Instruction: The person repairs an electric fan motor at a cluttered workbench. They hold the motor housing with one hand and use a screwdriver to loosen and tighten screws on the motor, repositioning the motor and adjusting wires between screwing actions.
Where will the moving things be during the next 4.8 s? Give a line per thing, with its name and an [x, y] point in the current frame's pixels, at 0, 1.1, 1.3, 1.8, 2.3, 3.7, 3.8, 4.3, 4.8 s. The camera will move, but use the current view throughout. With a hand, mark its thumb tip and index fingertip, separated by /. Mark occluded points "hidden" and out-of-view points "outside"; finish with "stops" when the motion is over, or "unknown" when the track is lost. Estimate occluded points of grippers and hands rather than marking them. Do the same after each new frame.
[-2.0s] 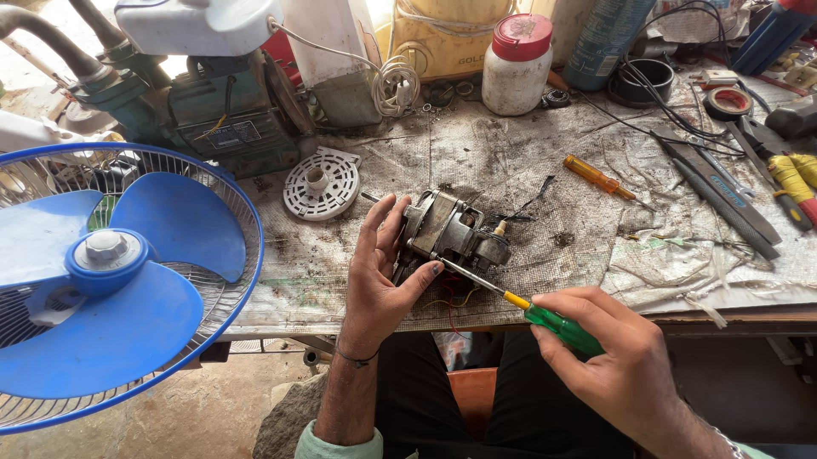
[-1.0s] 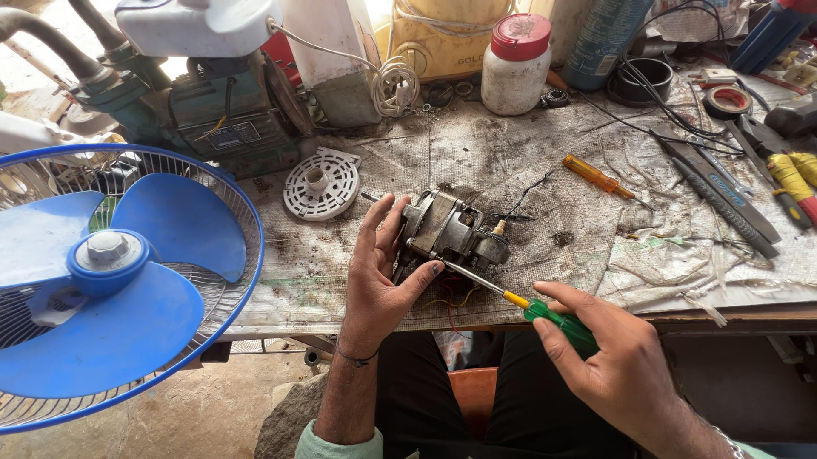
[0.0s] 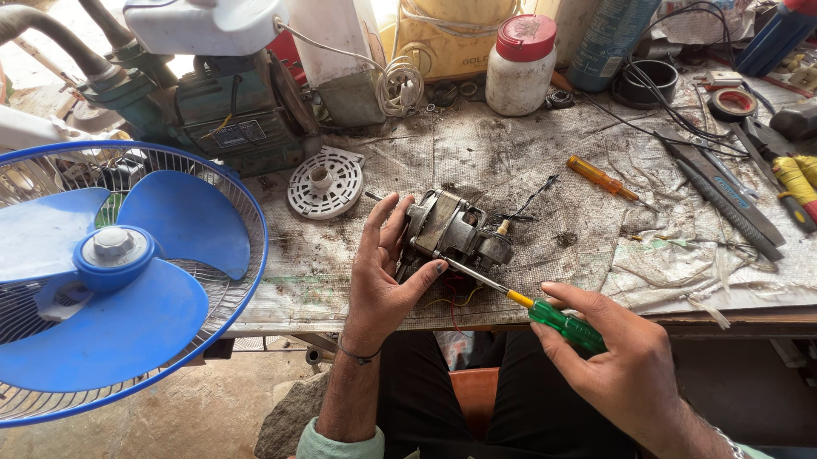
left hand: [441, 264]/[394, 198] [448, 265]/[454, 258] stops

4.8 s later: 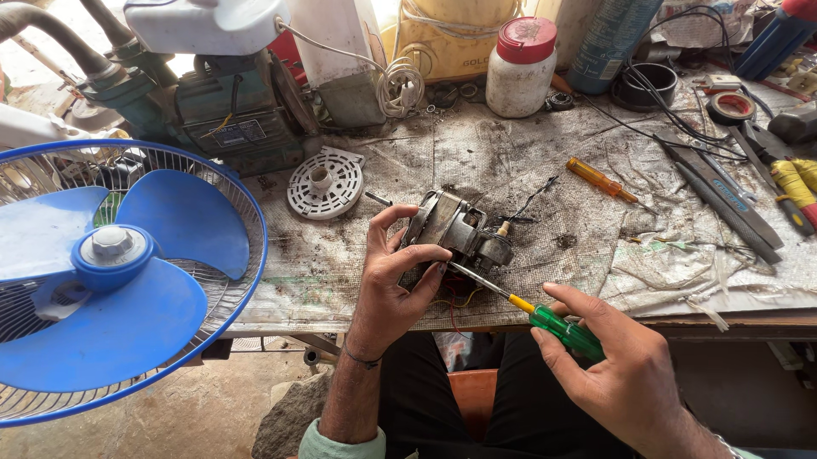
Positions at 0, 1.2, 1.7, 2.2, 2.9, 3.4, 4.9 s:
green-handled screwdriver: [530, 309] [529, 307] [530, 306] [530, 307] [535, 299] [563, 258] [558, 264]
left hand: [443, 270]/[447, 259] [447, 268]/[427, 237] [446, 269]/[452, 255] [450, 268]/[450, 257] [452, 270]/[454, 259] [448, 269]/[450, 256] [466, 263]/[454, 262]
right hand: [541, 337]/[553, 287] [539, 336]/[553, 289] [543, 331]/[549, 284] [540, 333]/[553, 288] [543, 325]/[554, 281] [559, 274]/[574, 251] [555, 279]/[569, 255]

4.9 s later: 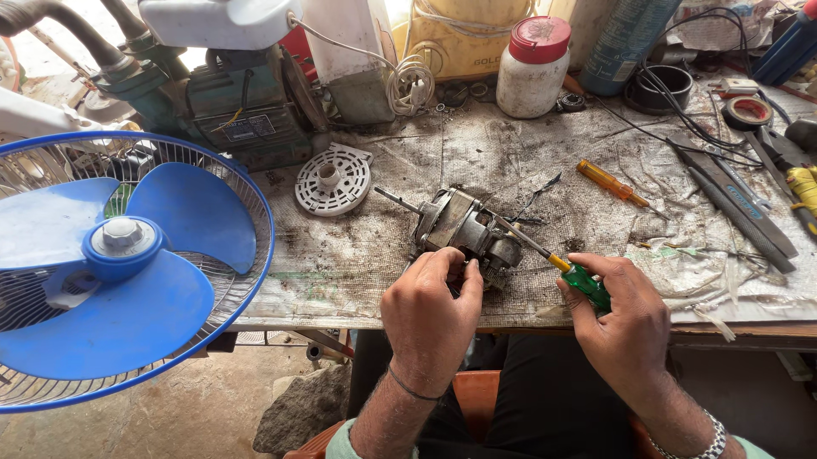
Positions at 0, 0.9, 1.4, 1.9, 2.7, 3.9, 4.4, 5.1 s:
long dark screw: hidden hidden [458, 258] hidden hidden [346, 226] stops
left hand: [472, 264]/[460, 262] [483, 268]/[475, 265] [481, 283]/[475, 277] [342, 246]/[336, 242] [357, 247]/[353, 239] [539, 254]/[448, 172] [539, 262]/[469, 184] [539, 266]/[497, 213]
right hand: [561, 282]/[576, 259] [559, 283]/[573, 258] [559, 284]/[574, 258] [559, 283]/[573, 258] [558, 282]/[574, 259] [573, 288]/[597, 267] [580, 292]/[592, 270] [575, 298]/[587, 278]

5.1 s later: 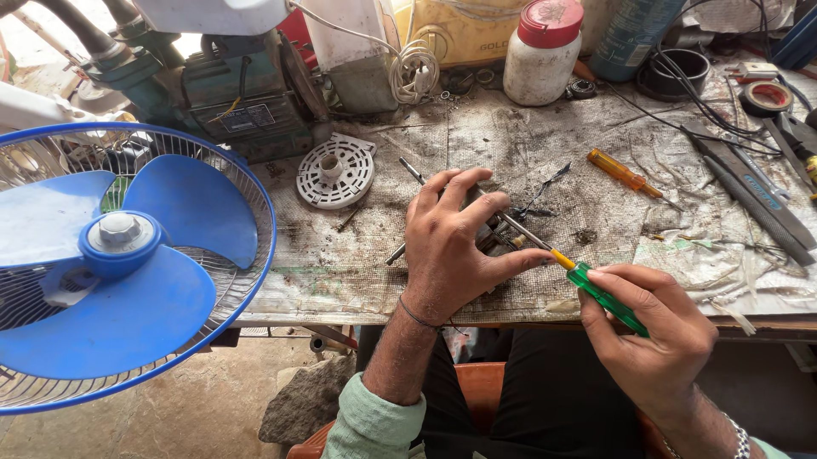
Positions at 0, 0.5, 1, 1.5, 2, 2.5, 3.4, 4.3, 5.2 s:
left hand: [547, 259]/[504, 204] [547, 260]/[501, 209] [550, 260]/[500, 202] [551, 259]/[503, 201] [553, 259]/[500, 205] [550, 260]/[497, 204] [535, 250]/[502, 203] [535, 248]/[481, 156] [537, 253]/[486, 165]
right hand: [584, 291]/[597, 271] [580, 290]/[592, 272] [583, 290]/[594, 266] [578, 291]/[593, 273] [583, 293]/[600, 255] [568, 288]/[573, 249] [567, 271]/[558, 247] [581, 279]/[592, 259] [578, 282]/[590, 262]

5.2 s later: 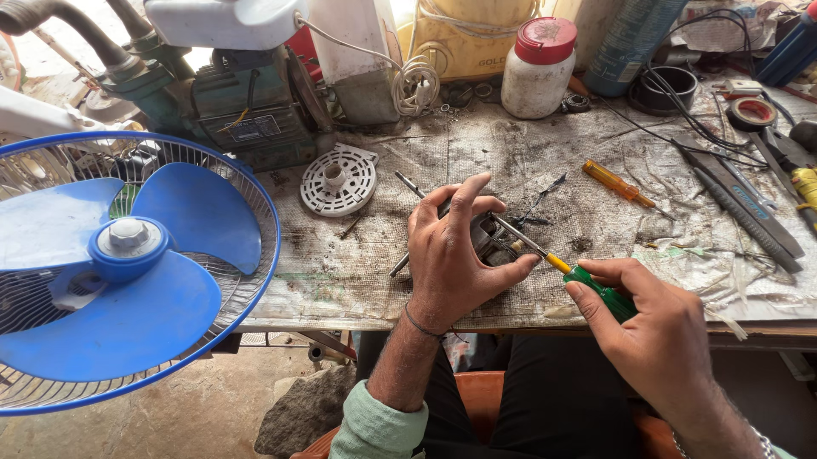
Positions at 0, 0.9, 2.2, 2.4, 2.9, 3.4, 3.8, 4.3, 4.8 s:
left hand: [535, 262]/[485, 175] [537, 261]/[498, 192] [533, 255]/[496, 214] [534, 256]/[499, 215] [535, 259]/[499, 218] [534, 259]/[499, 219] [530, 256]/[497, 219] [530, 255]/[497, 219] [531, 256]/[486, 186]
right hand: [575, 290]/[586, 270] [573, 288]/[584, 266] [564, 290]/[568, 254] [568, 285]/[567, 259] [574, 292]/[568, 261] [574, 289]/[574, 268] [575, 289]/[572, 266] [581, 291]/[575, 267] [581, 296]/[581, 267]

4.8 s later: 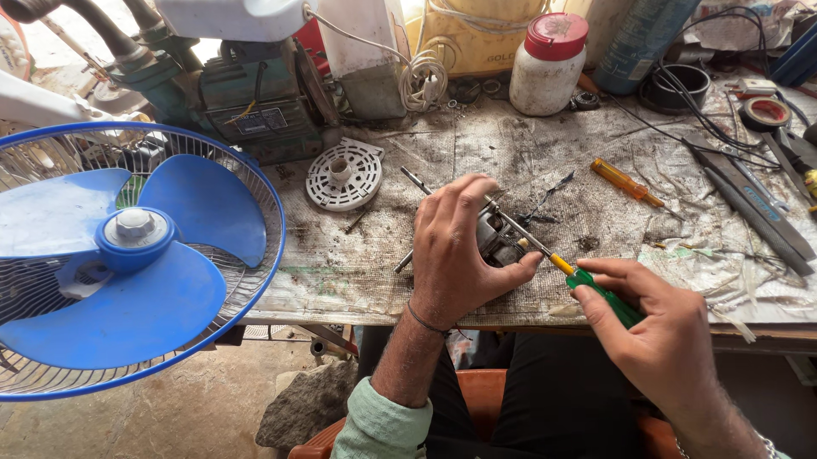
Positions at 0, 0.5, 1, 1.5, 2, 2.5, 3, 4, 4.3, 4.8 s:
left hand: [536, 254]/[492, 183] [536, 255]/[492, 198] [534, 254]/[501, 211] [537, 255]/[502, 214] [535, 255]/[502, 215] [537, 256]/[502, 214] [541, 258]/[501, 219] [545, 257]/[490, 194] [547, 257]/[494, 195] [541, 258]/[499, 209]

